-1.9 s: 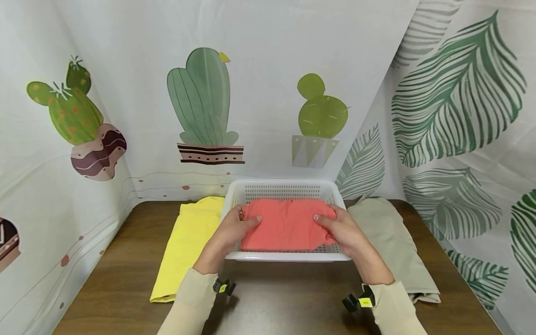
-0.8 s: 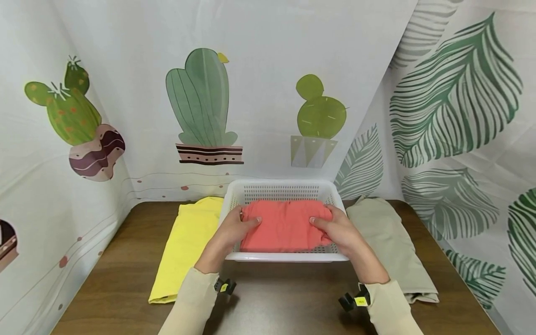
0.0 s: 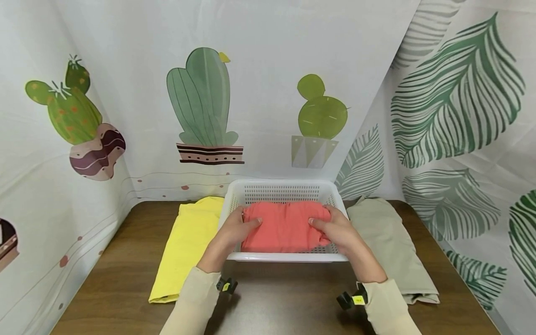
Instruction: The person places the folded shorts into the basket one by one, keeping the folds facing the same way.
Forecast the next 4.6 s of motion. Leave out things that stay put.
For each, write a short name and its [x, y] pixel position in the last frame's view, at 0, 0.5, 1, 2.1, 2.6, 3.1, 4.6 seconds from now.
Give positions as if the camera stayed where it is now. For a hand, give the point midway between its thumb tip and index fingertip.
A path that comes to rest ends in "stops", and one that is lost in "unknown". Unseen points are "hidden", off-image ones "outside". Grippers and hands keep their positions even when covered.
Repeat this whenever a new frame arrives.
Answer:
left hand: [259, 217] [260, 218] [262, 219] [263, 223] [260, 228] [261, 229] [261, 234]
right hand: [314, 216] [313, 217] [313, 218] [312, 222] [311, 222] [310, 224] [308, 228]

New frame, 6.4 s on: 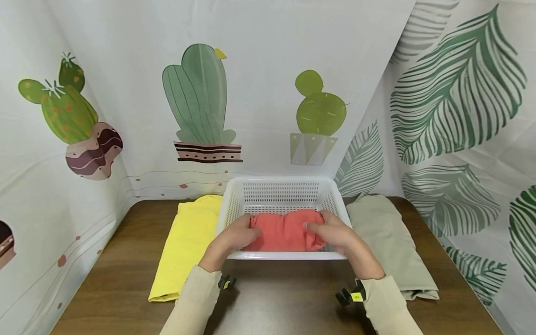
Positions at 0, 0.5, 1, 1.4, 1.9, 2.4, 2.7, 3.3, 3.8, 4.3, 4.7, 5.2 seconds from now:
left hand: [263, 229] [264, 226] [264, 226] [261, 223] [259, 221] [257, 220] [257, 220] [257, 219] [255, 220] stops
right hand: [310, 221] [311, 220] [311, 219] [312, 220] [315, 220] [316, 218] [317, 217] [318, 218] [318, 217] [321, 217] [323, 217] [328, 216]

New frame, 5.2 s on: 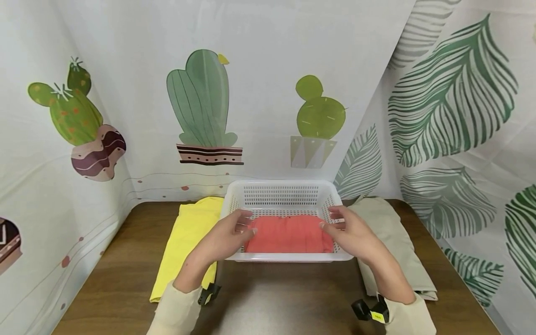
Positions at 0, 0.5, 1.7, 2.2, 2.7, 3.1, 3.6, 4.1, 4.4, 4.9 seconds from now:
left hand: [256, 224] [256, 230] [260, 244] [257, 250] [255, 254] stops
right hand: [328, 217] [333, 216] [360, 216] [363, 220] [368, 223] [375, 223] [376, 229] [375, 233] stops

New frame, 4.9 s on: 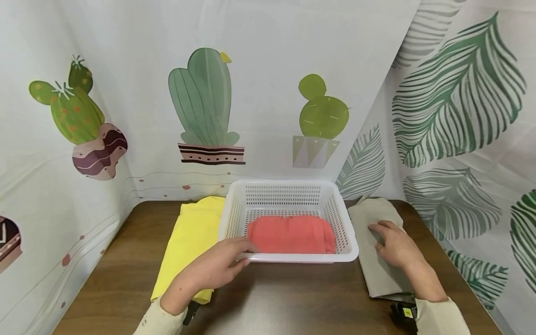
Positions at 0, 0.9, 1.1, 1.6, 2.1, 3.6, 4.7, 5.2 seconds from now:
folded grey-khaki shorts: [391, 248] [390, 248] [390, 249] [390, 252] [390, 253] [389, 261] [387, 271] [385, 276]
right hand: [377, 236] [377, 238] [376, 238] [376, 241] [374, 242] [385, 246] [386, 252] [385, 260]

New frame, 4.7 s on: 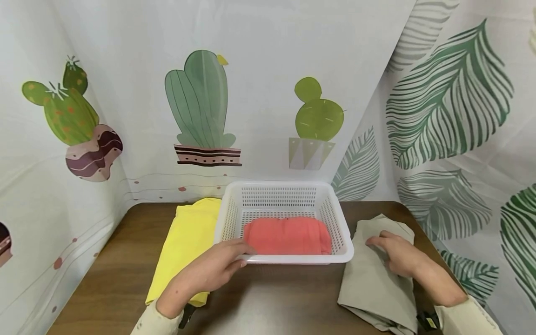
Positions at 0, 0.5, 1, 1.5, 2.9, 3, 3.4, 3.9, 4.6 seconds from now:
folded grey-khaki shorts: [382, 271] [380, 276] [379, 280] [377, 282] [366, 295] [365, 296] [362, 298] [357, 299] [348, 302]
right hand: [380, 253] [380, 260] [378, 266] [377, 270] [370, 287] [368, 288] [364, 292] [359, 295] [351, 297]

